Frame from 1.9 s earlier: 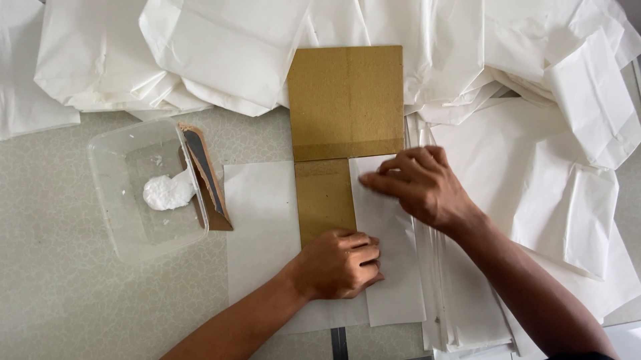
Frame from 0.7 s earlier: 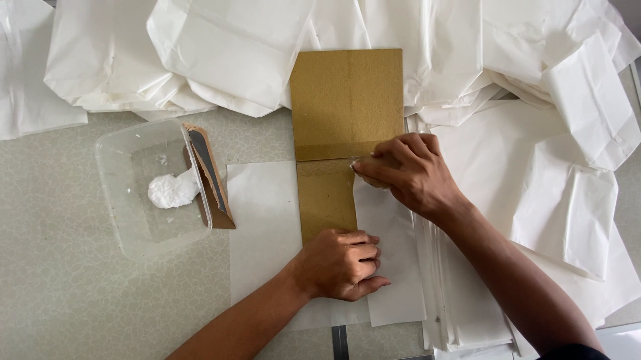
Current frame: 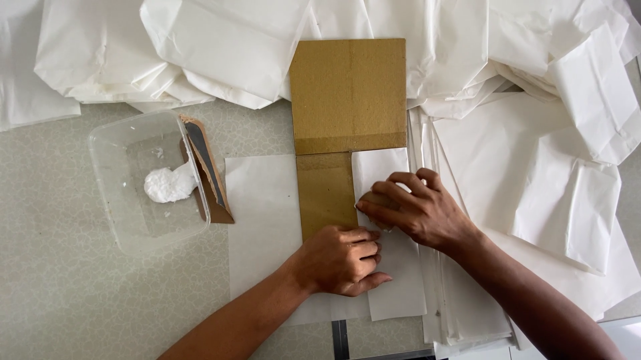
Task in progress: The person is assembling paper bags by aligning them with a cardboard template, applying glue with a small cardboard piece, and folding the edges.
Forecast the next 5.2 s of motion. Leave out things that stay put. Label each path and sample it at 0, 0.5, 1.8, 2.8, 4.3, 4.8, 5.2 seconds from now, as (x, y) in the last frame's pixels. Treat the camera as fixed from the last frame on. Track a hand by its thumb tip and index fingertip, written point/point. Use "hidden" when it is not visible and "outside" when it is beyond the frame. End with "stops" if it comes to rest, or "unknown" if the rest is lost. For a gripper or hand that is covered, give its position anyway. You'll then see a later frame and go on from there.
small cardboard glue spreader: (377, 208) (379, 177) (380, 213) (378, 195) (375, 196) (370, 202) (363, 173)
right hand: (389, 198)/(363, 200) (392, 160)/(366, 164) (398, 201)/(367, 205) (364, 209)/(386, 213) (376, 204)/(366, 201) (374, 212)/(367, 212) (372, 172)/(360, 170)

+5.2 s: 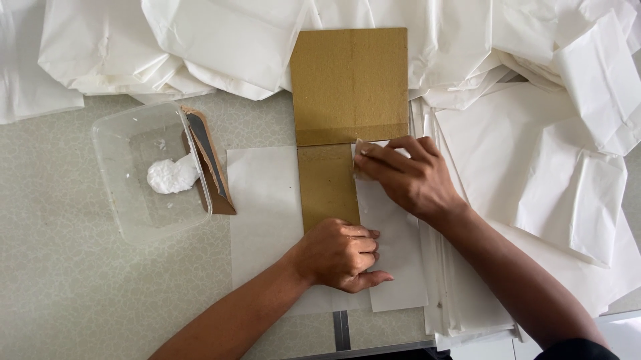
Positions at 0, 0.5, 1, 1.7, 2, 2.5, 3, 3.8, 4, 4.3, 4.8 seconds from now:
small cardboard glue spreader: (365, 164) (372, 214) (362, 174) (390, 191) (381, 196) (381, 202) (370, 212) (365, 161) (380, 163) (327, 176) (168, 190)
white paper sheet with folded flap: (395, 227) (396, 247) (394, 226) (402, 233) (392, 232) (393, 235) (393, 253) (389, 227) (388, 227) (386, 239) (377, 175)
left hand: (387, 277)/(373, 260) (386, 278)/(370, 260) (390, 281)/(360, 262) (377, 249)/(376, 264) (396, 275)/(395, 285) (376, 301)/(369, 272) (375, 299)/(365, 271) (377, 301)/(367, 272) (378, 303)/(368, 271) (378, 304)/(359, 271) (380, 303)/(359, 271)
right hand: (373, 163)/(361, 162) (379, 209)/(364, 212) (366, 174)/(353, 169) (401, 185)/(380, 178) (386, 197)/(370, 183) (379, 204)/(368, 195) (380, 217)/(359, 208) (370, 164)/(353, 149) (381, 165)/(368, 152) (319, 178)/(313, 171) (170, 178)/(178, 189)

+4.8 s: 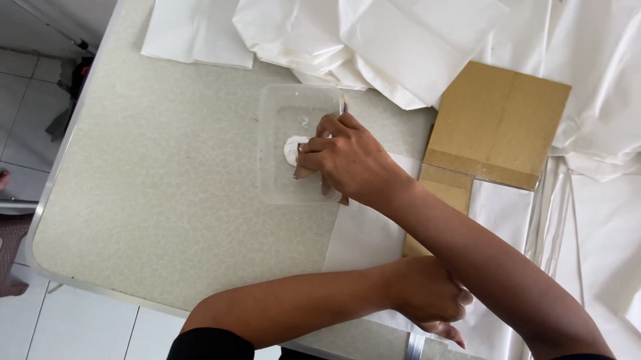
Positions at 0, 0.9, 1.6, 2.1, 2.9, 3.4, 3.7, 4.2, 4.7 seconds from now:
small cardboard glue spreader: (304, 166) (500, 250) (485, 283) (481, 254) (480, 279) (484, 287) (479, 301) (490, 314) (478, 305)
clear plastic glue container: (298, 144) (296, 161) stops
white paper sheet with folded flap: (497, 218) (522, 295) (526, 260) (520, 295) (528, 255) (556, 275) stops
left hand: (461, 344)/(437, 304) (465, 343)/(439, 307) (463, 335)/(445, 308) (462, 336)/(448, 306) (462, 340)/(435, 309) (465, 251)/(471, 230) (459, 252)/(465, 238) (449, 254)/(462, 244) (450, 247)/(464, 239)
right hand: (312, 156)/(312, 168) (490, 244)/(493, 249) (486, 280)/(487, 287) (484, 251)/(481, 256) (486, 278)/(481, 282) (492, 285)/(481, 291) (488, 299)/(475, 306) (505, 315)/(484, 317) (489, 314)/(471, 302)

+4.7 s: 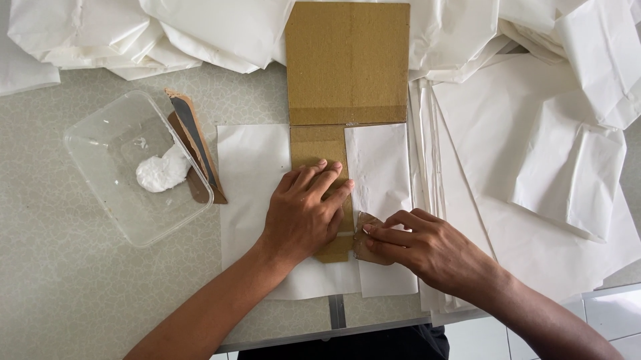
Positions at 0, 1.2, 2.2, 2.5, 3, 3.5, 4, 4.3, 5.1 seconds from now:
small cardboard glue spreader: (371, 242) (375, 240) (375, 240) (375, 240) (375, 240) (375, 244) (369, 258) (400, 185) (373, 242)
left hand: (338, 196)/(349, 183) (344, 202)/(351, 188) (338, 199)/(344, 184) (339, 199)/(349, 184) (342, 202)/(352, 189) (343, 198)/(352, 188) (342, 197)/(351, 187) (347, 196)/(351, 190) (352, 192)/(344, 191)
right hand: (386, 246)/(368, 241) (363, 193)/(361, 161) (339, 196)/(358, 108) (356, 213)/(378, 101) (380, 193)/(381, 204) (371, 276)/(370, 235) (383, 275)/(368, 265) (422, 177)/(402, 188) (378, 249)/(368, 245)

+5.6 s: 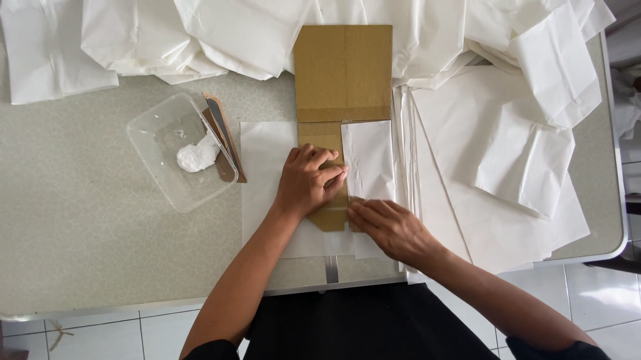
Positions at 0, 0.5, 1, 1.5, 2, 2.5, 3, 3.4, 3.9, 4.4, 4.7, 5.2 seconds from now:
small cardboard glue spreader: (356, 213) (302, 188) (187, 167) (233, 151) (358, 175) (357, 235) (357, 210) (361, 261) (358, 240) (362, 209) (356, 223) (361, 204)
clear plastic glue container: (182, 152) (182, 152) (182, 150) (199, 155) stops
left hand: (343, 172)/(338, 174) (339, 177)/(339, 170) (349, 170)/(344, 170) (284, 154)/(279, 159) (341, 171)/(337, 173) stops
right hand: (363, 223)/(354, 217) (308, 194)/(294, 192) (191, 170)/(189, 176) (229, 153)/(215, 150) (355, 179)/(345, 170) (359, 247)/(356, 244) (360, 218)/(349, 205) (358, 267)/(357, 268) (360, 245)/(352, 242) (371, 215)/(352, 205) (360, 232)/(353, 229) (371, 213)/(351, 203)

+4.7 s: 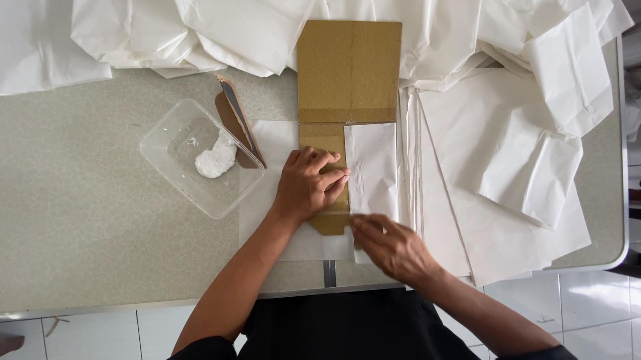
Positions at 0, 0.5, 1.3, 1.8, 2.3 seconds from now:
small cardboard glue spreader: (359, 228) (365, 210) (351, 134) (236, 171) (238, 181)
left hand: (345, 174)/(342, 175) (343, 174)/(344, 174) (347, 173)/(339, 177) (340, 177)/(337, 174) (340, 171)/(341, 155)
right hand: (362, 239)/(355, 235) (375, 221)/(355, 211) (360, 139)/(347, 135) (233, 180)/(229, 190) (332, 149)/(341, 142)

